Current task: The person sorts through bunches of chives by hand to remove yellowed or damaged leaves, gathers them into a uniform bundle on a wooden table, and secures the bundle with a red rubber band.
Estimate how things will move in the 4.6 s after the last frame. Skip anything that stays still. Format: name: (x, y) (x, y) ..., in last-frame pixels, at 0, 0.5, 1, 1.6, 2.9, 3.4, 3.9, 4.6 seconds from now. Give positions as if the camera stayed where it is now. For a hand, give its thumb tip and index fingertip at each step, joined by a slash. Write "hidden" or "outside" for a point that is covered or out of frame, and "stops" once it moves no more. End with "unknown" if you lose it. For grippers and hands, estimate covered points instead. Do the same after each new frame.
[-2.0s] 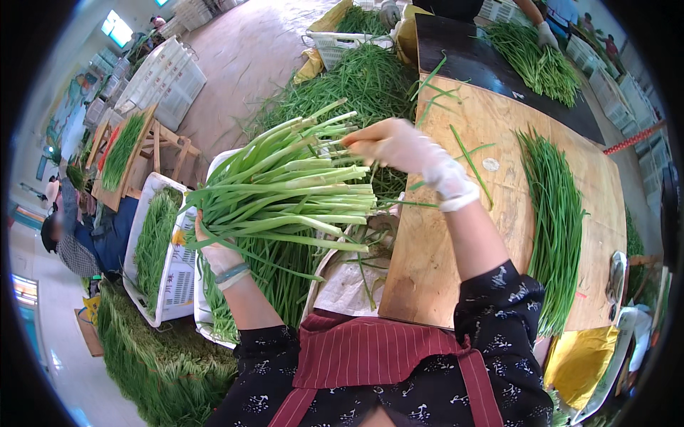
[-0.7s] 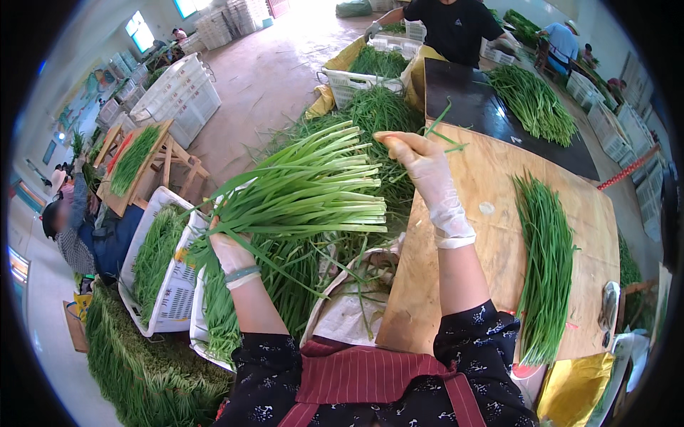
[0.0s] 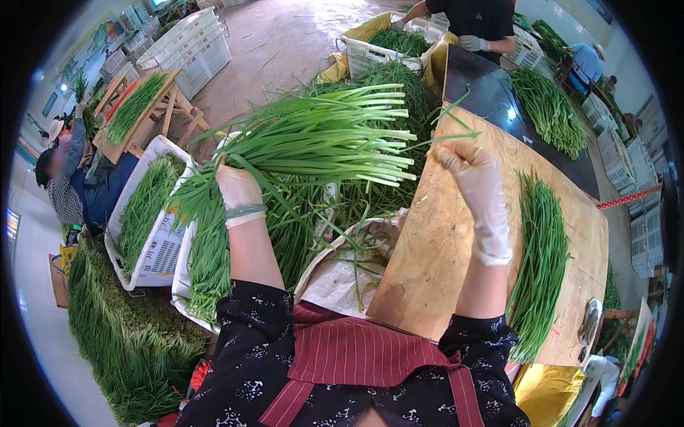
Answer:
bunch of green chives: (299, 141) (313, 102) (320, 84) (328, 81) (269, 174) (271, 180) (275, 186) (266, 187)
yellowed chive leaf: hidden hidden hidden hidden (294, 188) (282, 197) (292, 204) (288, 195)
left hand: (229, 151)/(232, 140) (243, 116)/(228, 116) (241, 93)/(222, 94) (227, 76)/(236, 73) (171, 140)/(188, 132) (167, 154)/(184, 155) (171, 162)/(183, 156) (172, 162)/(184, 154)
right hand: (437, 151)/(438, 150) (404, 179)/(407, 166) (434, 140)/(431, 139) (321, 186)/(315, 197) (373, 143)/(368, 134) (371, 193)/(367, 157) (379, 174)/(378, 167) (443, 168)/(441, 143)

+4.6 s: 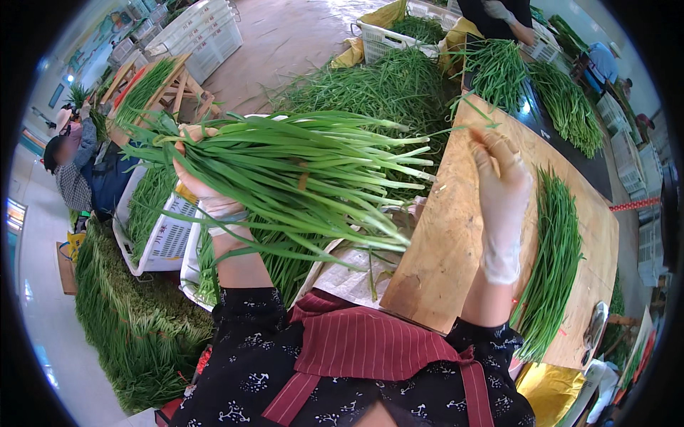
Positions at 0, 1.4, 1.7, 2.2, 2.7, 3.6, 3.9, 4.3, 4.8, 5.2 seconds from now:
bunch of green chives: (280, 171) (242, 160) (220, 132) (429, 75) (420, 216) (417, 218) (427, 212) (491, 196) (483, 201) (482, 208)
yellowed chive leaf: (302, 179) (226, 118) (195, 94) (334, 150) (446, 212) (442, 217) (453, 213) (503, 240) (500, 234) (487, 239)
left hand: (180, 145)/(192, 137) (145, 124)/(163, 107) (131, 105)/(144, 91) outside (384, 153)/(392, 155) (387, 152)/(396, 151) (408, 138)/(418, 142) (496, 144)/(483, 138) (411, 199)/(407, 196) (458, 255)/(435, 190)
right hand: (467, 156)/(466, 131) (464, 199)/(464, 194) (413, 249)/(408, 247) (591, 215)/(592, 198) (556, 229)/(555, 218) (481, 130)/(481, 118) (475, 203)/(474, 196) (483, 269)/(511, 242) (476, 266)/(511, 246) (489, 252)/(504, 238)

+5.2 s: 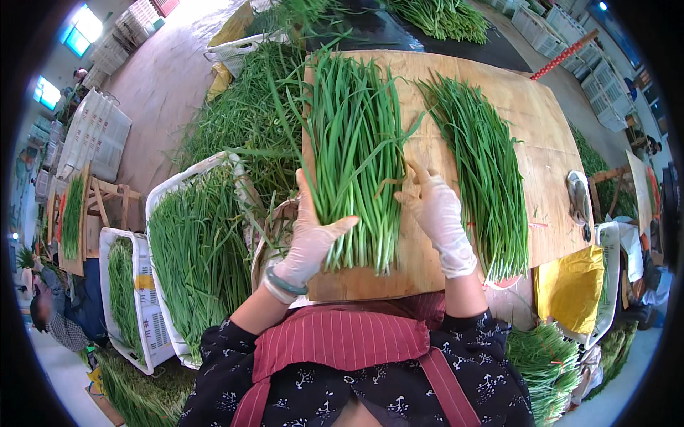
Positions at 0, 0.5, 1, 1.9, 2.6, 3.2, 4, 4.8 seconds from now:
bunch of green chives: (356, 160) (353, 160) (354, 155) (350, 162) (329, 158) (288, 169) (236, 205) (339, 114)
yellowed chive leaf: (389, 184) (422, 137) hidden hidden hidden hidden hidden hidden
left hand: (354, 219)/(300, 171) (339, 214)/(295, 179) (333, 212)/(314, 186) (328, 210)/(330, 202) (340, 223)/(349, 209) (256, 267)/(252, 230) (143, 251)/(150, 224) (348, 197)/(326, 150)
right hand: (397, 196)/(408, 172) (433, 131)/(432, 127) (361, 14)/outside (388, 196)/(393, 182) (343, 196)/(356, 187) (352, 93)/(349, 92) (296, 134)/(285, 121) (338, 138)/(337, 145)

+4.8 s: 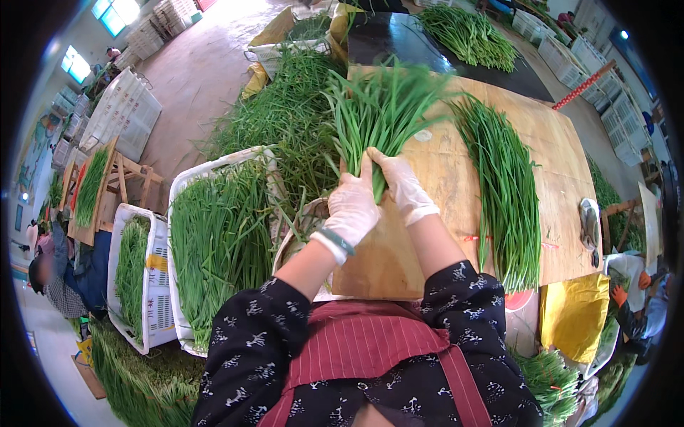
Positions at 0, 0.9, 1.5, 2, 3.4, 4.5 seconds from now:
bunch of green chives: (376, 123) (380, 180) (376, 189) (390, 195) (391, 183) (389, 189)
pale chive stalk: hidden hidden (342, 160) (483, 229) hidden hidden
left hand: (378, 200)/(362, 154) (396, 258)/(403, 229) (379, 262)/(393, 237) (386, 251)/(402, 225) (366, 245)/(398, 213) (396, 255)/(416, 230)
right hand: (373, 145)/(371, 152) (414, 190)/(421, 156) (361, 175)/(364, 172) (499, 271)/(494, 253) (419, 271)/(420, 272) (424, 217)/(443, 177)

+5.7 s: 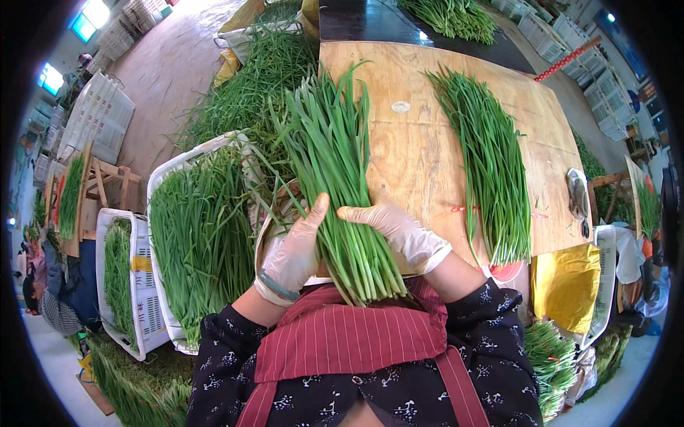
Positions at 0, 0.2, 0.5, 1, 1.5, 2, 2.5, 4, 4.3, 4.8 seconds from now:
bunch of green chives: (338, 181) (342, 173) (355, 160) (354, 158) (352, 75) (314, 34) (354, 150) (541, 160) (560, 184) (551, 179)
left hand: (330, 202)/(340, 197) (339, 198)/(337, 185) (352, 194)/(345, 186) (354, 172)/(355, 172) (366, 155)/(347, 97) (355, 136)/(340, 108) (355, 164)/(361, 161) (558, 166)/(552, 153) (545, 181)/(562, 167) (522, 225)/(518, 216)
right hand: (342, 210)/(344, 193) (354, 194)/(372, 166) (374, 181)/(396, 166) (350, 190)/(359, 169) (357, 168)/(386, 81) (365, 152)/(386, 96) (365, 186)/(392, 162) (563, 204)/(555, 188) (569, 221)/(557, 209) (564, 217)/(555, 203)

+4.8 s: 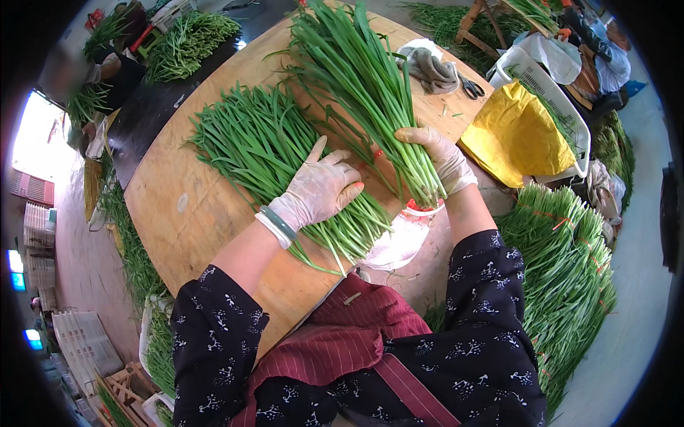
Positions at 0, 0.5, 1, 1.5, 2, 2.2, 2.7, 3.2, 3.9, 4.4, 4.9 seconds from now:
bunch of green chives: (363, 96) (313, 145) (316, 135) (309, 131) stops
left hand: (361, 188)/(355, 176) (343, 195)/(340, 183) (359, 187)/(366, 169) (309, 251)/(293, 212) (314, 256)/(303, 224) (249, 304)/(237, 280) (243, 425)/outside outside outside outside outside
right hand: (399, 132)/(383, 122) (345, 185)/(353, 121) (361, 143)/(370, 115) (404, 150)/(402, 140) (388, 162)/(395, 131) (320, 258)/(314, 223) (217, 329)/(197, 317) (219, 378)/(209, 375) (225, 383)/(219, 381) stops

